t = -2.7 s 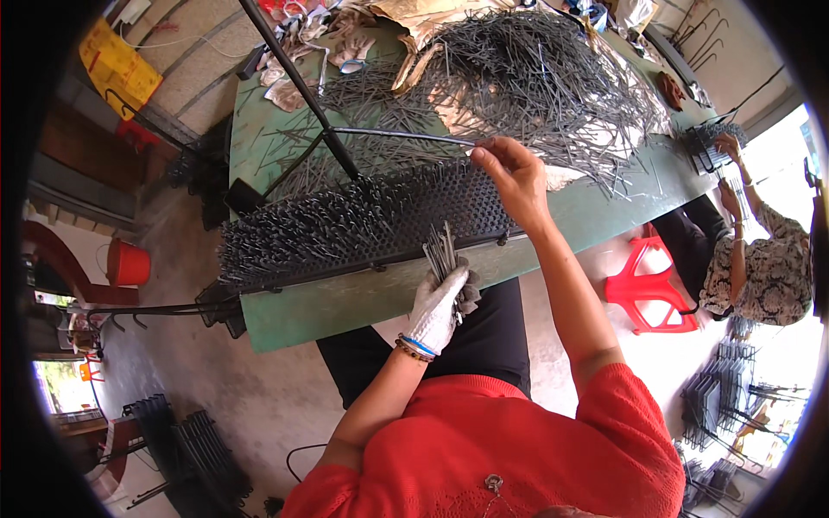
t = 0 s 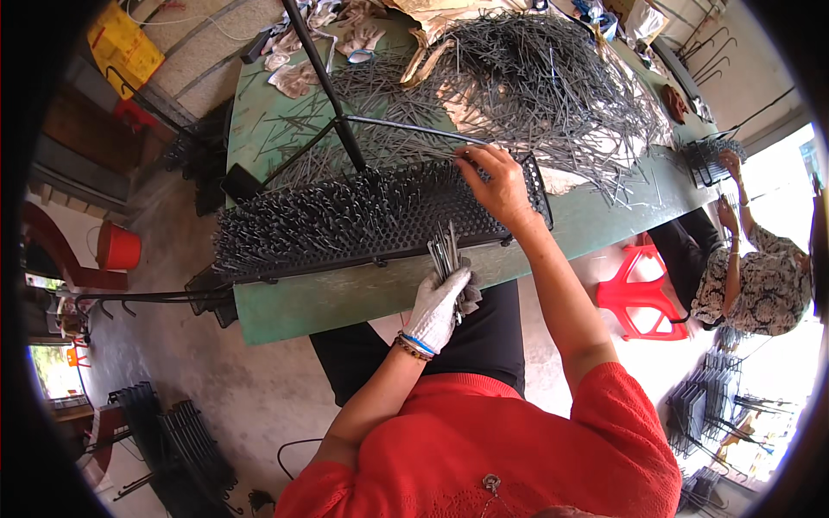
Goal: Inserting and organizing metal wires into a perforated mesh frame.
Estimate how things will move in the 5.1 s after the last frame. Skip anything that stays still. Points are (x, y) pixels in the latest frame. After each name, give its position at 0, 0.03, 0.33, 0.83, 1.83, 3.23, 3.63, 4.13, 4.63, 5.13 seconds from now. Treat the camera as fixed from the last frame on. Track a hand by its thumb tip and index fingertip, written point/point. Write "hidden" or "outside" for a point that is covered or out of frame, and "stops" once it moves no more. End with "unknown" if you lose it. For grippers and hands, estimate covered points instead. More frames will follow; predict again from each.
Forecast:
left hand: (463, 272)/(468, 266) (463, 272)/(468, 266) (462, 271)/(467, 264) (463, 269)/(468, 264) (462, 268)/(468, 271) (462, 274)/(464, 272) (462, 274)/(464, 272) (456, 268)/(461, 269) (452, 264)/(452, 261) (456, 269)/(458, 271)
right hand: (463, 163)/(463, 152) (463, 162)/(464, 152) (465, 163)/(465, 154) (474, 156)/(479, 132) (472, 166)/(469, 152) (460, 154)/(464, 144) (459, 151)/(463, 140) (464, 149)/(466, 143) (463, 189)/(463, 187) (456, 157)/(459, 149)

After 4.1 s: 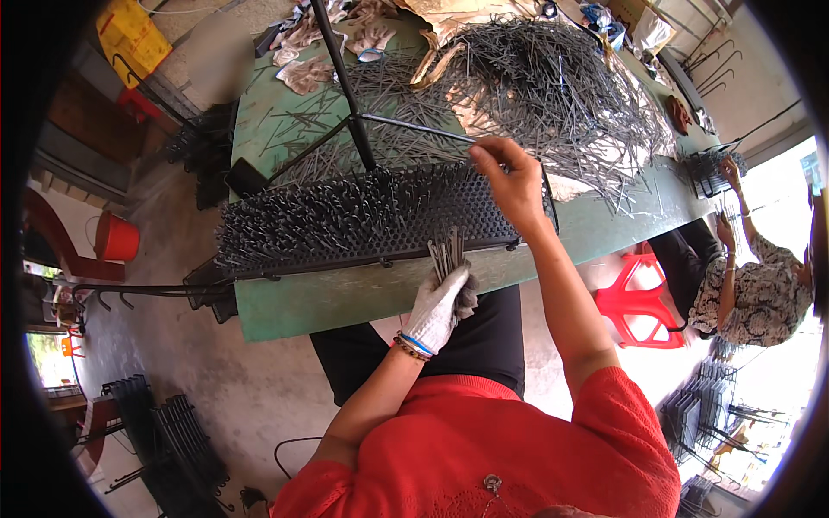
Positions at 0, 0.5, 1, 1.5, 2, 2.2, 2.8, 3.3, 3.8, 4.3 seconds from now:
right hand: (475, 153)/(477, 146) (473, 193)/(472, 190) (467, 160)/(470, 152) (465, 164)/(468, 156) (462, 165)/(464, 157) (457, 169)/(459, 161) (457, 166)/(460, 159) (452, 168)/(453, 155) (451, 170)/(453, 158) (458, 165)/(459, 159)

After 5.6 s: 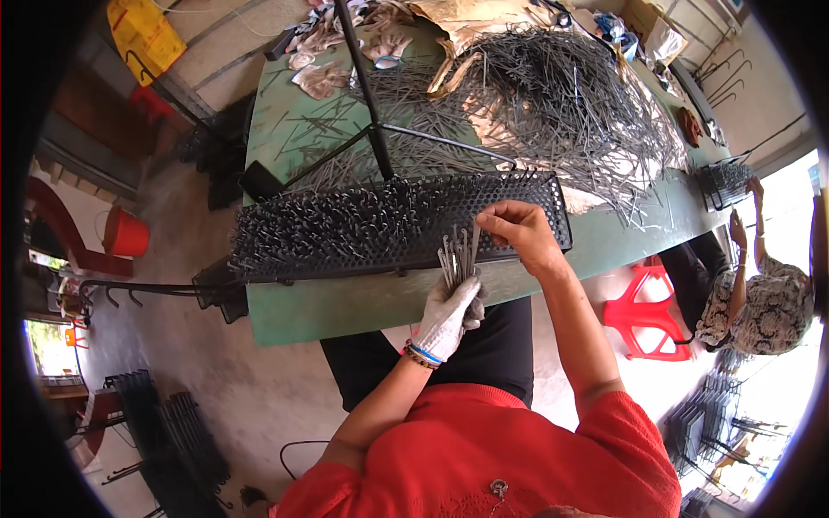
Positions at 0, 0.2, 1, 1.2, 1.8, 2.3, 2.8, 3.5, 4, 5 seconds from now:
bundle of metal wires: (459, 259) (457, 261) (466, 266) (463, 267) (459, 267) (459, 266) (459, 265) (471, 268) stops
few thin metal wires: (475, 240) (474, 244) (501, 177) (479, 168) (472, 178) (457, 184) (464, 184) hidden hidden hidden
few thin metal wires: hidden hidden hidden hidden hidden hidden hidden (490, 246) (499, 240) (519, 173)
left hand: (473, 282)/(474, 278) (472, 280)/(473, 278) (478, 285)/(482, 285) (478, 285)/(482, 285) (476, 284)/(479, 283) (472, 282)/(478, 282) (472, 282)/(479, 282) (486, 288)/(494, 285) stops
right hand: (482, 219)/(479, 221) (480, 224)/(480, 228) (519, 159)/(517, 159) (491, 153)/(494, 152) (476, 163)/(481, 162) (465, 181)/(469, 174) (467, 184)/(474, 176) (497, 224)/(496, 227) (510, 215)/(510, 217) (532, 157)/(535, 156)

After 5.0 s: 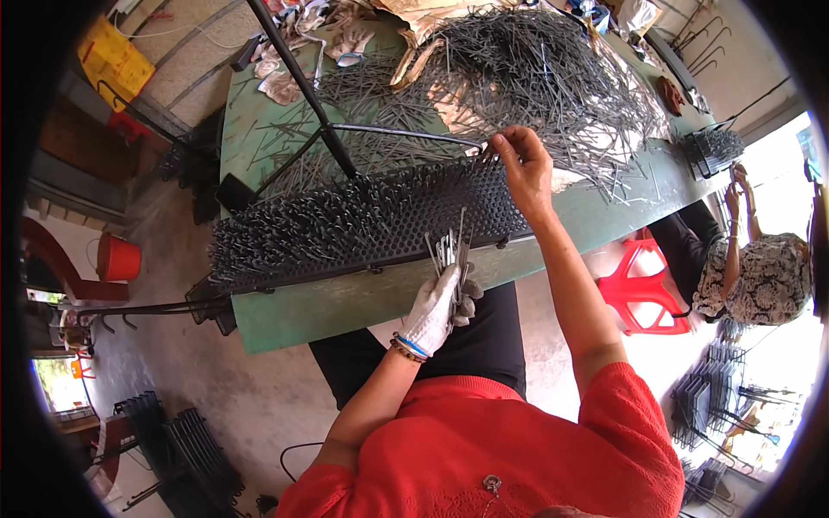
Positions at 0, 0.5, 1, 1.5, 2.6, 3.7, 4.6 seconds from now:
few thin metal wires: (486, 157) (491, 157) (489, 208) (481, 159) hidden hidden hidden
few thin metal wires: hidden hidden hidden hidden (475, 215) (470, 162) hidden
left hand: (452, 268)/(470, 272) (452, 268)/(468, 271) (462, 272)/(466, 275) (462, 268)/(469, 272) (470, 275)/(477, 271) (462, 273)/(469, 279) (462, 271)/(467, 268)
right hand: (497, 139)/(501, 138) (496, 144)/(502, 142) (490, 184)/(489, 182) (488, 144)/(494, 130) (479, 182)/(477, 185) (480, 165)/(480, 153) (464, 208)/(468, 205)

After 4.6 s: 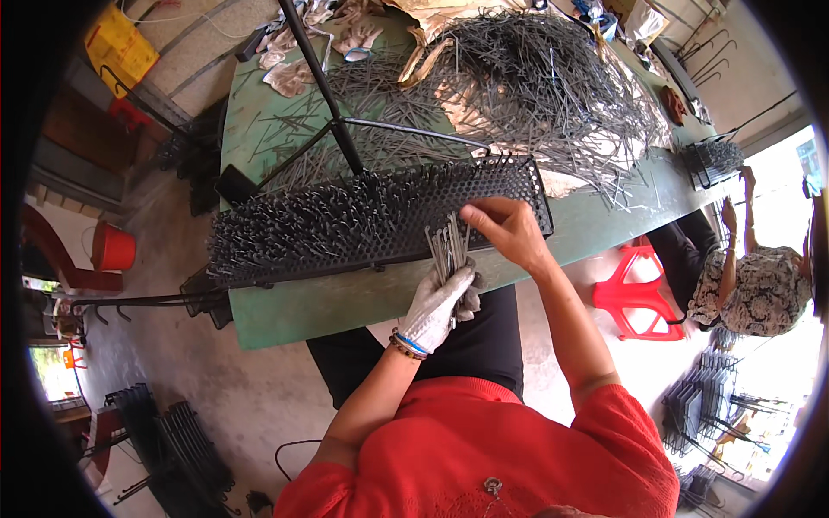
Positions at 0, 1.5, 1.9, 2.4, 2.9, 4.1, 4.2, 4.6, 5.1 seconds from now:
few thin metal wires: hidden hidden hidden hidden (465, 196) (460, 167) (456, 168) (459, 165) (473, 161)
right hand: (471, 209)/(473, 206) (445, 159)/(445, 148) (439, 172)/(442, 162) (447, 206)/(452, 201) (482, 159)/(478, 165) (466, 158)/(471, 155) (461, 159)/(466, 156) (465, 156)/(469, 152) (482, 154)/(485, 149)

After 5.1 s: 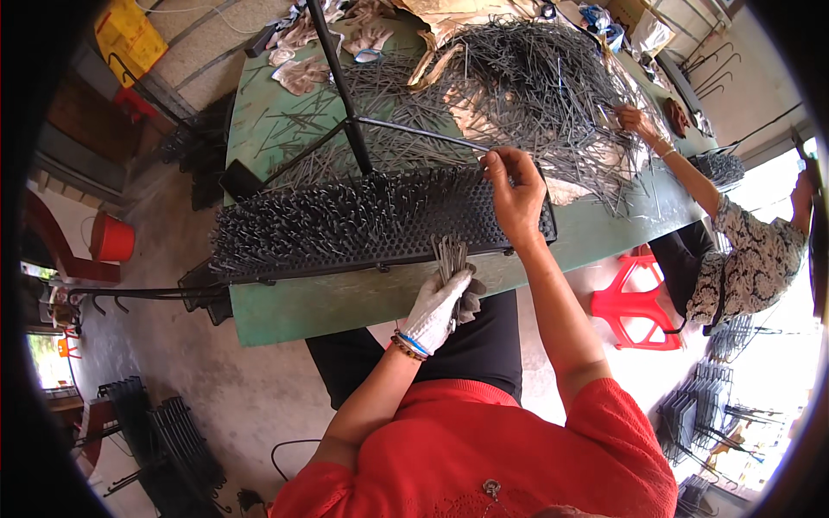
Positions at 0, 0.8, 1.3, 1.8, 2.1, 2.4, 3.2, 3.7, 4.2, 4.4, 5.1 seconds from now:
bundle of metal wires: (451, 262) (449, 261) (449, 261) (450, 262) (449, 261) (449, 261) (466, 268) (468, 265) (465, 258) (465, 256) (470, 262)
few thin metal wires: (482, 166) (483, 168) (471, 171) (475, 170) (471, 170) (459, 172) hidden hidden hidden hidden hidden
few thin metal wires: hidden hidden hidden hidden hidden hidden hidden hidden (479, 232) (480, 234) (495, 162)
left hand: (465, 275)/(472, 275) (464, 275)/(471, 275) (464, 273)/(471, 276) (464, 274)/(470, 275) (464, 275)/(470, 273) (464, 275)/(471, 275) (480, 287)/(488, 280) (481, 286)/(488, 280) (477, 274)/(485, 271) stops
right hand: (490, 159)/(494, 154) (492, 160)/(497, 157) (477, 169)/(483, 161) (479, 171)/(486, 157) (480, 174)/(479, 160) (473, 181)/(469, 168) (470, 235)/(468, 236) (471, 231)/(475, 234) (483, 205)/(484, 212) (485, 209)/(481, 212) (505, 150)/(505, 142)

